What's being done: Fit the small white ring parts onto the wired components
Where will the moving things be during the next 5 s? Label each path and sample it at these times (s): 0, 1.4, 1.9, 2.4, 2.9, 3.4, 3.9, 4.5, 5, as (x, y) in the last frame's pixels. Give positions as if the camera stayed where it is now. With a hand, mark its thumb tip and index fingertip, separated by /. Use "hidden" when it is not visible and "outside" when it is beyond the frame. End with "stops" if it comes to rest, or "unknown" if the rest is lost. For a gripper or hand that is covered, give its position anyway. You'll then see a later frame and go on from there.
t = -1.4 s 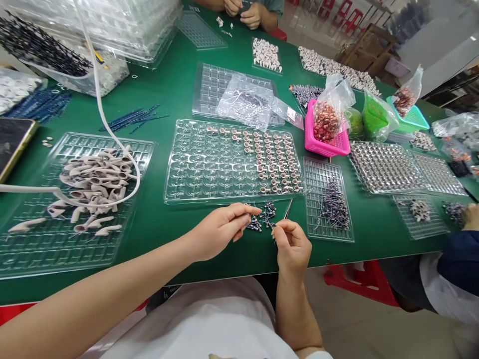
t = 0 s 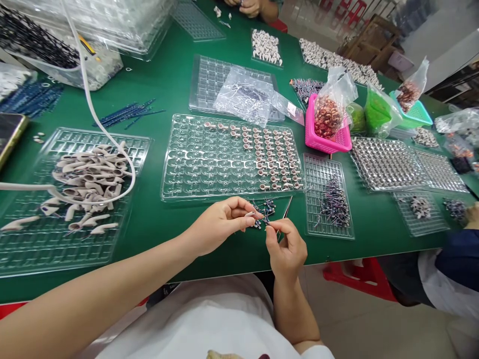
white plastic earbud shell: (251, 214) (251, 215) (251, 215) (253, 218) (255, 221) (257, 222) (259, 224) stops
left hand: (258, 218)/(254, 214) (257, 218)/(256, 216) (258, 219)/(255, 216) (256, 222)/(254, 217) (255, 224)/(255, 219) (258, 226)/(256, 221) (259, 228)/(258, 223) (259, 230)/(259, 225) (257, 230)/(260, 228)

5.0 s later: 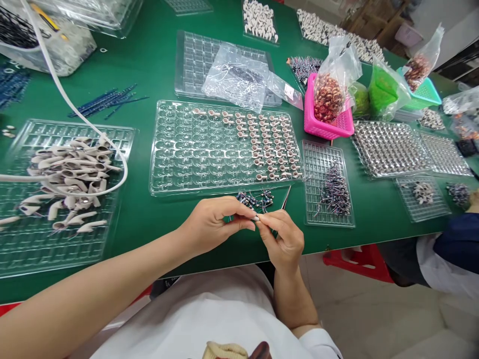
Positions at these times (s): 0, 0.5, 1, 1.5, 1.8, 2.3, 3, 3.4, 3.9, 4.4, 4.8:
white plastic earbud shell: (255, 218) (253, 216) (256, 215) (255, 217) (225, 208) hidden hidden hidden hidden hidden hidden
white plastic earbud shell: (198, 112) (198, 112) (198, 112) (198, 112) (198, 112) (198, 112) (206, 119) (211, 123) (245, 204) (232, 205) hidden
small dark wired component: hidden hidden hidden hidden hidden hidden hidden hidden (253, 217) (261, 217) (255, 226)
left hand: (254, 223)/(256, 220) (253, 223)/(253, 219) (254, 223)/(253, 216) (246, 215)/(248, 219) (213, 204)/(214, 208) (96, 175)/(96, 163) (204, 114)/(198, 112) (217, 133)/(214, 135) (248, 206)/(250, 206) (232, 210)/(247, 207) (249, 225)/(253, 225)
right hand: (260, 224)/(258, 220) (257, 224)/(254, 219) (268, 219)/(266, 226) (264, 220)/(263, 227) (263, 223)/(259, 220) (260, 224)/(255, 223) (259, 224)/(253, 226) (276, 220)/(271, 219) (260, 221)/(258, 224) (271, 224)/(266, 223) (263, 228)/(261, 229)

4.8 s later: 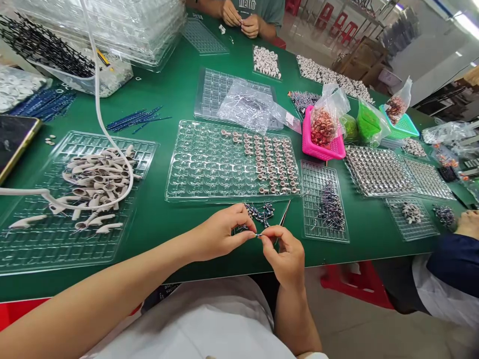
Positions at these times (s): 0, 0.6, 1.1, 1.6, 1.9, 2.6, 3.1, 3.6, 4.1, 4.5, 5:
white plastic earbud shell: hidden hidden hidden hidden (234, 222) (250, 223) (253, 221) (251, 221) (253, 223) (255, 224) (255, 226)
small dark wired component: (258, 235) (257, 231) (258, 231) (259, 230) (259, 229) (266, 225) (263, 226) (263, 227) (262, 226) (260, 227) (259, 229)
left hand: (253, 233)/(256, 234) (257, 233)/(251, 236) (258, 230)/(249, 236) (253, 229)/(247, 236) (251, 224)/(245, 229) (254, 228)/(260, 227) (256, 227)/(260, 227) (255, 227)/(254, 224) stops
right hand: (265, 238)/(263, 238) (263, 238)/(261, 234) (264, 236)/(263, 237) (269, 235)/(267, 236) (273, 232)/(269, 233) (275, 231)/(273, 230) (271, 233)/(269, 232) (270, 234)/(268, 234) (270, 233)/(268, 235) (267, 232)/(265, 236) (264, 232)/(262, 237)

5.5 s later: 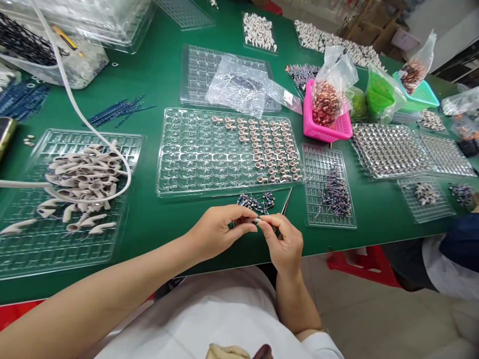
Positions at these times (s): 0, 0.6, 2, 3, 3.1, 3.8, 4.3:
white plastic earbud shell: (260, 166) (260, 166) (260, 166) (260, 166) (260, 166) (250, 183) (240, 200)
left hand: (254, 225)/(257, 221) (255, 229)/(259, 223) (251, 221)/(256, 223) (97, 167)/(105, 162) (145, 167)/(150, 160) (263, 162)/(259, 166) (245, 206)/(247, 196)
right hand: (263, 225)/(260, 222) (264, 227)/(259, 224) (269, 224)/(268, 231) (260, 234)/(253, 235) (260, 234)/(253, 235) (266, 233)/(260, 233) (260, 225)/(256, 224)

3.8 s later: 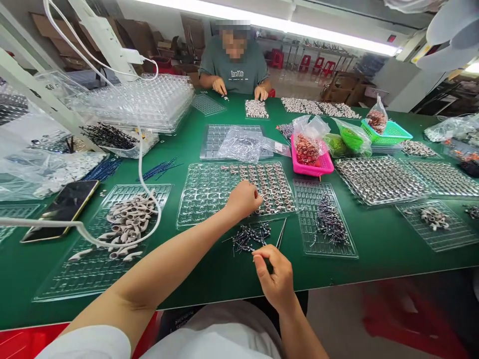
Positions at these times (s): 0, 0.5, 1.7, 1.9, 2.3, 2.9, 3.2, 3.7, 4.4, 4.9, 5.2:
white plastic earbud shell: (244, 215) (236, 228) (228, 244) (228, 243) (231, 247) hidden hidden hidden (246, 242) stops
small dark wired component: hidden (249, 250) (247, 250) (248, 249) (250, 249) (249, 248) (253, 250) (251, 249) (262, 245) stops
left hand: (258, 197)/(255, 201) (240, 233)/(243, 226) (245, 247)/(238, 257) (245, 245)/(239, 257) (244, 246)/(241, 255) (237, 242)/(238, 249) (245, 253)/(248, 244) (241, 248)/(242, 253) (245, 245)/(254, 241) stops
right hand: (259, 259)/(254, 259) (256, 253)/(253, 252) (253, 257)/(249, 249) (253, 255)/(250, 253) (257, 253)/(255, 257) (262, 252)/(259, 257) (261, 252)/(259, 257) (264, 253)/(261, 256) (270, 251)/(268, 252) (267, 252)/(265, 253) (266, 252)/(264, 254)

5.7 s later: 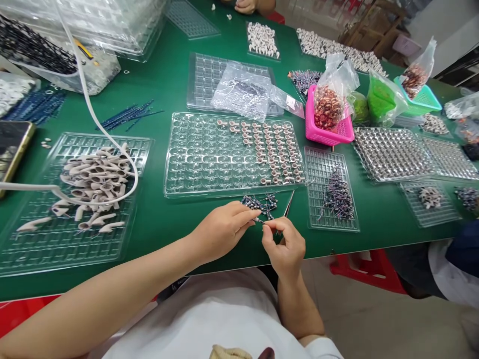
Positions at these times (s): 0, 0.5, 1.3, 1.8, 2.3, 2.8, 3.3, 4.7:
white plastic earbud shell: (255, 219) (257, 222) (260, 221) (260, 223) (262, 221) (216, 206) hidden hidden
white plastic earbud shell: (266, 182) (266, 182) (266, 182) (266, 182) (266, 182) (266, 182) (266, 182) (249, 208)
left hand: (251, 220)/(262, 214) (250, 221)/(262, 217) (255, 223)/(261, 219) (255, 225)/(262, 220) (255, 226)/(258, 220) (200, 208)/(204, 211) (224, 185)/(229, 176) (250, 214)/(255, 205)
right hand: (267, 227)/(265, 230) (263, 227)/(260, 229) (266, 229)/(266, 223) (266, 230)/(264, 226) (270, 227)/(268, 230) (263, 231)/(260, 227) (264, 231)/(259, 230) (281, 222)/(277, 223)

